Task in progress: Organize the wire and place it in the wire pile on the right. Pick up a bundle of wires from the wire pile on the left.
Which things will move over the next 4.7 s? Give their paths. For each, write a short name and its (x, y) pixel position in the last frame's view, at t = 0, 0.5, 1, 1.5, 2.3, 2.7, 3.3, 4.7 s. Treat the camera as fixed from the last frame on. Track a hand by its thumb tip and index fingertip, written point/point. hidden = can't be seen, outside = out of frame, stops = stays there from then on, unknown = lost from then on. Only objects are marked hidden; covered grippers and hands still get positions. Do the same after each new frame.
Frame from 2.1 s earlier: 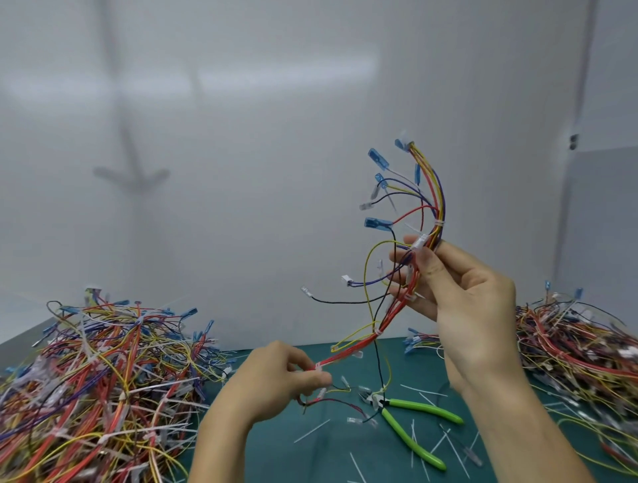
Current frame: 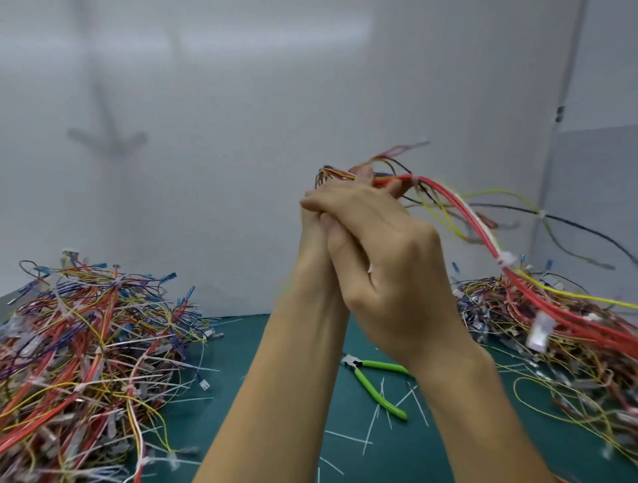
red multicolor wire harness with long zip ties: hidden hidden hidden hidden (159, 286) (261, 301) (330, 327) (364, 341)
red multicolor wire harness with long zip ties: hidden hidden hidden hidden hidden hidden (174, 386) (184, 338)
right hand: (340, 221)/(318, 201) (338, 267)/(324, 264) (329, 267)/(315, 261) (306, 278)/(295, 267) (307, 277)/(296, 280) (280, 254)/(268, 259) (340, 266)/(332, 259) (338, 270)/(334, 273)

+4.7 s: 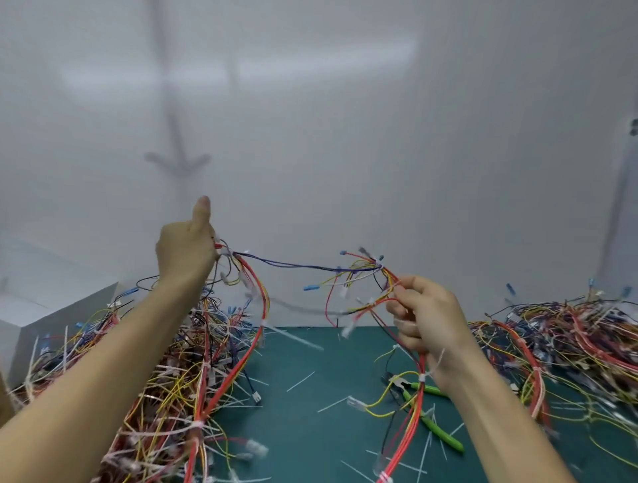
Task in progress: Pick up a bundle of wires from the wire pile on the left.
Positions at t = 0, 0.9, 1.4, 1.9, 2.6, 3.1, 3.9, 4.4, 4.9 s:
red multicolor wire harness with long zip ties: (421, 364) (397, 358) (448, 349) (429, 337) (393, 345) (327, 296) (385, 280) (401, 287) (396, 294)
red multicolor wire harness with long zip ties: (249, 349) (258, 441) (258, 441) (258, 441) (258, 441) (258, 441) (258, 441) (258, 441) outside
left hand: (201, 194)/(216, 243) (352, 316)/(345, 322) (317, 417)/(310, 377) (311, 350)/(302, 345) (391, 313)/(390, 293) (334, 224)/(325, 220) (346, 227)/(331, 221) (366, 329)/(353, 328) (346, 396)/(321, 444)
right hand: (393, 289)/(389, 292) (397, 264)/(395, 268) (433, 243)/(437, 239) (406, 264)/(401, 234) (378, 285)/(369, 265) (330, 356)/(345, 335) (380, 282)/(374, 276) (401, 279)/(392, 270) (399, 290)/(388, 282)

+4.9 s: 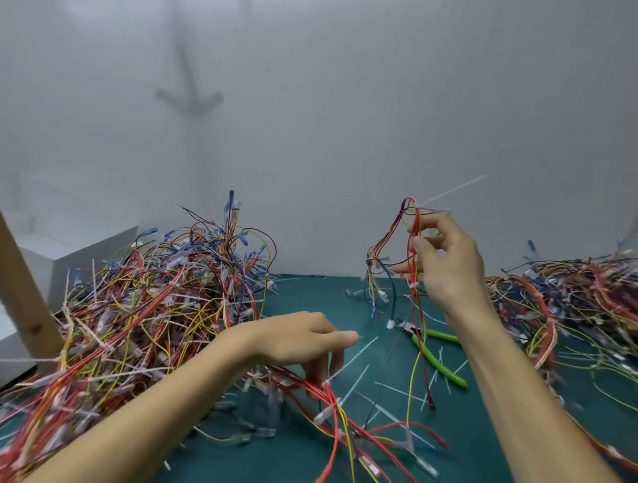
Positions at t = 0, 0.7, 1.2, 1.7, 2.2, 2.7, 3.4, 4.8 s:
red multicolor wire harness with long zip ties: (415, 239) (460, 221) (449, 219) (471, 200) (432, 217) (379, 250) (366, 274) (361, 269)
red multicolor wire harness with long zip ties: (304, 386) (305, 363) (325, 389) (239, 393) (225, 324) stops
left hand: (359, 332)/(333, 372) (309, 310)/(293, 326) (341, 264)/(342, 263) (309, 298)/(309, 291) (278, 327)/(285, 319) (361, 202)/(377, 221) (394, 231)/(391, 206) (366, 204)/(369, 202)
right hand: (418, 235)/(408, 226) (465, 204)/(455, 197) (453, 196)/(442, 191) (476, 182)/(464, 175) (436, 198)/(426, 190) (384, 251)/(370, 240) (441, 212)/(423, 223) (445, 202)/(434, 190)

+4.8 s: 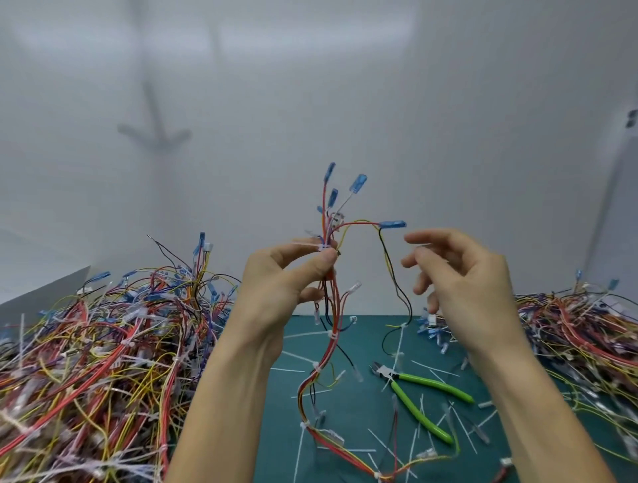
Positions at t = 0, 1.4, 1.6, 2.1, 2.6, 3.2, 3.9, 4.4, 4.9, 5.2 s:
red multicolor wire harness with long zip ties: (335, 324) (361, 321) (378, 315) (382, 315) (383, 314) (386, 311) (398, 310) (392, 308) (385, 298) (386, 298)
left hand: (338, 253)/(341, 251) (377, 270)/(374, 255) (342, 268)/(346, 248) (374, 269)/(374, 269) (381, 271)/(368, 279) (360, 299)/(345, 293) (339, 277)/(348, 289) (371, 302)/(374, 306) (391, 300)/(385, 305) (388, 302)/(385, 305)
right hand: (418, 249)/(406, 238) (373, 264)/(360, 270) (401, 253)/(390, 252) (407, 248)/(391, 244) (409, 245)/(393, 241) (415, 238)/(401, 231) (432, 237)/(419, 227) (428, 238)/(415, 228) (419, 238)/(408, 229) (421, 236)/(410, 228)

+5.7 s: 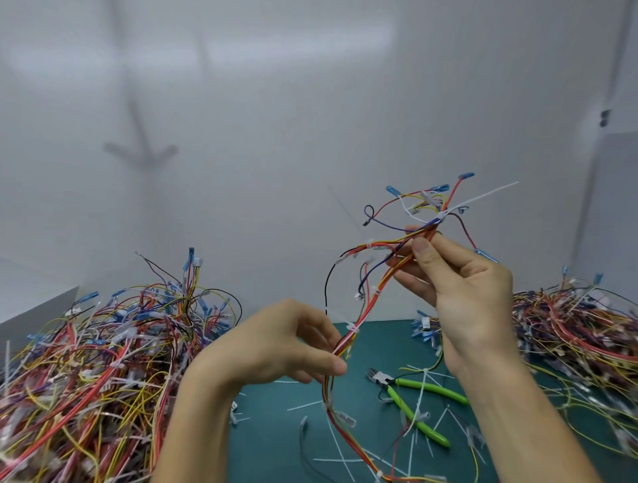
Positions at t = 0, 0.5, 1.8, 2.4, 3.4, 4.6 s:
red multicolor wire harness with long zip ties: (373, 299) (373, 279) (346, 321) (318, 321) (358, 270) (408, 300)
left hand: (345, 365)/(341, 354) (321, 334)/(326, 353) (326, 259)/(345, 271) (329, 260)/(325, 253) (339, 276)/(363, 267) (320, 281)/(327, 297)
right hand: (417, 239)/(405, 235) (431, 233)/(418, 229) (359, 272)/(346, 254) (369, 264)/(365, 262) (346, 270)/(336, 256) (416, 244)/(406, 235)

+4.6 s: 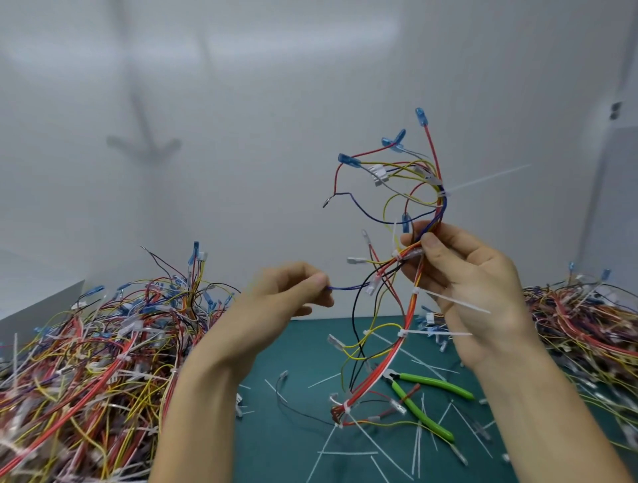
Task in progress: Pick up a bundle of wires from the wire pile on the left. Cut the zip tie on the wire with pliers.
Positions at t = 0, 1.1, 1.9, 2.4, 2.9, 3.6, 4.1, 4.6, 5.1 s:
red multicolor wire harness with long zip ties: (415, 294) (429, 282) (417, 273) (390, 268) (388, 267) (368, 314) (336, 324) (316, 335) (327, 337)
green-handled cutting pliers: (414, 393) (414, 393) (414, 393) (414, 393) (414, 393) (414, 393) (414, 393) (414, 393) (397, 367)
left hand: (325, 274)/(333, 291) (354, 355)/(350, 358) (324, 323)/(321, 331) (292, 270)/(301, 271) (292, 259)/(301, 255) (304, 235)/(329, 223) (335, 246)/(350, 251) (315, 244)/(323, 254) (326, 253)/(335, 259)
right hand: (423, 238)/(413, 228) (456, 225)/(450, 212) (457, 224)/(452, 211) (436, 233)/(432, 221) (436, 233)/(430, 221) (367, 265)/(352, 257) (334, 282)/(319, 270) (399, 377)/(409, 361) (390, 359)/(405, 357)

